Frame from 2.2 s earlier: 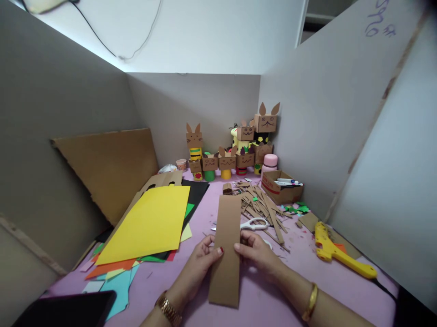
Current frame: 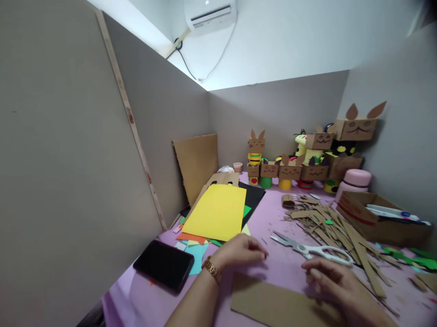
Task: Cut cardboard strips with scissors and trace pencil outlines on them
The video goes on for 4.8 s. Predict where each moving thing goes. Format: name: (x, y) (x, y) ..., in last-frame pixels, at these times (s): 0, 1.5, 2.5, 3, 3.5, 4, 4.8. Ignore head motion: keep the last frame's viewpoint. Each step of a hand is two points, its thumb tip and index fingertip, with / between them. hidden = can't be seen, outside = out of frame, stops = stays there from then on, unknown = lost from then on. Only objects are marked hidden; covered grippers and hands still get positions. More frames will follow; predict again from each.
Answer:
long narrow cardboard strip: hidden (245, 193) outside outside outside outside outside
left hand: (262, 254)/(263, 252) (216, 202)/(215, 199) (232, 326)/(231, 295) outside/(263, 294) outside/(263, 292) (257, 326)/(260, 302) outside/(262, 306)
right hand: (308, 270)/(301, 270) (317, 253)/(309, 242) outside outside outside outside outside

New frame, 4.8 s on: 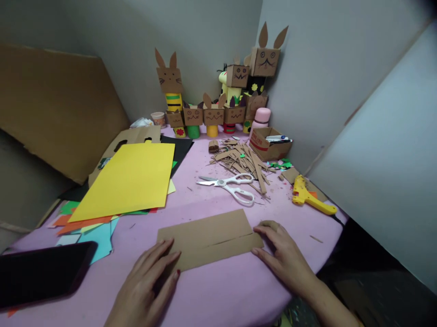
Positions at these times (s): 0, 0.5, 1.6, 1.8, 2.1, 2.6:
long narrow cardboard strip: (208, 254) (203, 256) (196, 261) stops
left hand: (177, 274)/(181, 254) (179, 273)/(185, 250) (210, 259)/(226, 242) (212, 259)/(226, 242) (212, 259)/(226, 242) (215, 257)/(224, 240)

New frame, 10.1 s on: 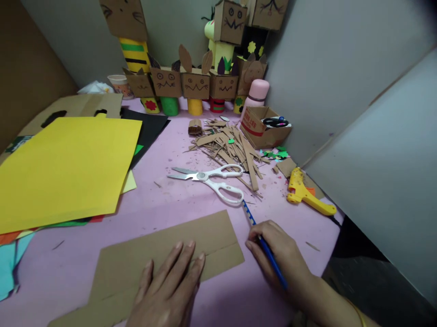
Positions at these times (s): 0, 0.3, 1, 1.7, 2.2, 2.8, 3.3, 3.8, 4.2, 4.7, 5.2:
blue patterned pencil: (264, 245) (257, 247) (254, 248) (262, 248) (259, 259) (262, 257) (258, 257) stops
right hand: (252, 240)/(249, 245) (244, 236)/(246, 243) (245, 237)/(245, 246) (248, 239)/(243, 240) (251, 253)/(238, 244) (251, 247)/(240, 239) (247, 253)/(236, 239) (242, 261)/(236, 240) (242, 261)/(236, 241) (243, 260)/(238, 241) (242, 258)/(238, 245)

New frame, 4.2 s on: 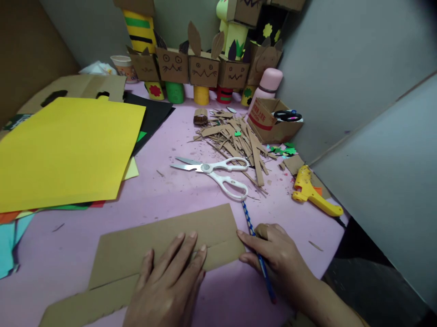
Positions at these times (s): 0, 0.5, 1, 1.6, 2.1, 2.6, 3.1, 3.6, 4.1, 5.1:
blue patterned pencil: (258, 251) (261, 252) (259, 253) (257, 252) (272, 269) (249, 289) (248, 287) (249, 288) (249, 287) (257, 303)
right hand: (243, 255)/(237, 235) (245, 255)/(239, 236) (244, 253)/(239, 239) (244, 254)/(236, 237) (264, 271)/(247, 252) (227, 269)/(221, 279) (230, 262)/(217, 272) (231, 264)/(219, 275) (230, 262)/(218, 272) (226, 266)/(216, 276)

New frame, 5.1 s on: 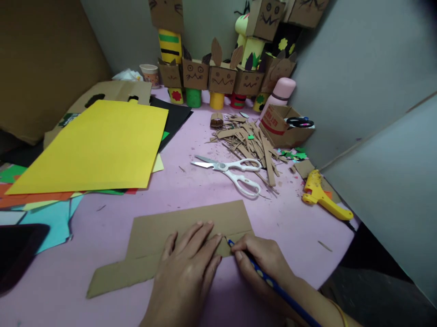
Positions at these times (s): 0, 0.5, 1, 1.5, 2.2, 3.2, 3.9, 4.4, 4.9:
long narrow cardboard strip: (175, 262) (174, 262) (173, 262) (173, 263) (174, 262) (136, 280) (134, 275) stops
blue patterned pencil: (270, 282) (268, 281) (268, 280) (294, 267) (292, 269) (293, 271) (293, 272) (287, 276) (254, 276)
left hand: (211, 255)/(221, 239) (211, 255)/(221, 239) (212, 255)/(221, 238) (213, 254)/(222, 234) (212, 256)/(221, 247) (173, 281)/(187, 259) (176, 282)/(186, 255) stops
right hand: (242, 250)/(232, 258) (242, 249)/(232, 257) (244, 251)/(233, 258) (262, 231)/(254, 221) (259, 233)/(246, 225) (258, 234)/(246, 225) (259, 234)/(246, 226) (256, 234)/(245, 228) (229, 252)/(225, 241)

